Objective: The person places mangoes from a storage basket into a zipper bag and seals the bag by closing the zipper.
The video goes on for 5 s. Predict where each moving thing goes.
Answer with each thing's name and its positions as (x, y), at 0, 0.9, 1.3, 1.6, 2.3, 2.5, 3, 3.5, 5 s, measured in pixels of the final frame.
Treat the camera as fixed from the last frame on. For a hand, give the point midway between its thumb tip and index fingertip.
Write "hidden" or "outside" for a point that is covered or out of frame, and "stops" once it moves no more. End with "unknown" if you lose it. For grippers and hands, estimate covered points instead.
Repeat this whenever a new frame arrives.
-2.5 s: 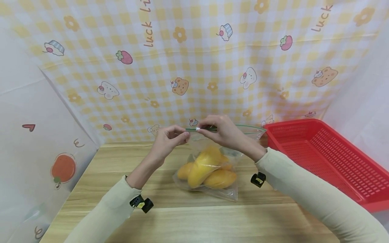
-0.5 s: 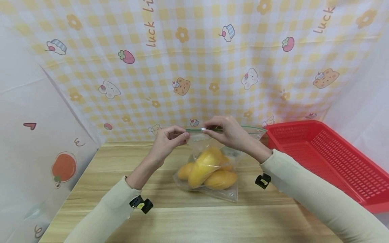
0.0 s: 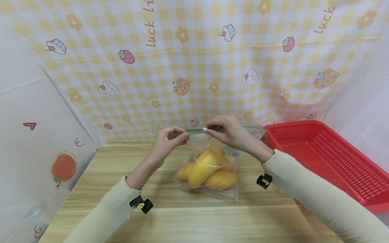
small white zipper slider: (205, 130) (207, 129) (207, 129) (208, 129) (209, 129) (209, 129) (211, 129) (212, 129) (215, 129)
right hand: (202, 131) (204, 131) (205, 131) (205, 131) (207, 131) (207, 131) (208, 130) (210, 130) (212, 131)

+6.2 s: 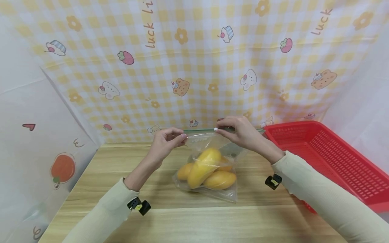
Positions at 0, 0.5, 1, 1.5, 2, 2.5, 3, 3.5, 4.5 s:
small white zipper slider: (216, 130) (216, 129) (217, 129) (219, 130) (220, 129) (221, 130) (223, 130) (224, 129) (227, 130)
right hand: (213, 131) (214, 131) (215, 131) (217, 131) (218, 132) (219, 132) (221, 132) (222, 132) (224, 131)

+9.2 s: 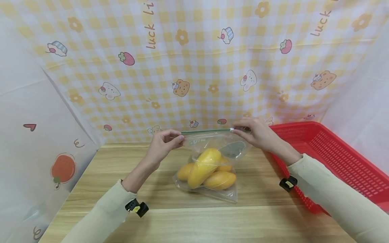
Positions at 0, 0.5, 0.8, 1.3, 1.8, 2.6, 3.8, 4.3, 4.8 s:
small white zipper slider: (232, 130) (233, 130) (233, 129) (234, 129) (235, 129) (237, 128) (241, 129) stops
right hand: (230, 133) (231, 133) (232, 133) (233, 132) (234, 133) (236, 133) (240, 132) stops

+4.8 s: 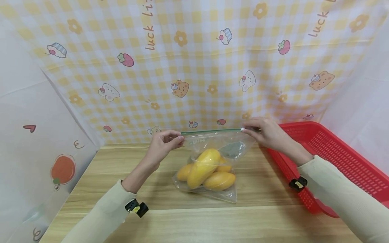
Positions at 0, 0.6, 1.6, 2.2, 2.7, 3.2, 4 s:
small white zipper slider: (243, 129) (244, 129) (246, 130) (247, 129) (248, 130) stops
right hand: (241, 132) (242, 132) (245, 133) (245, 133) (247, 133) (248, 133) (251, 133)

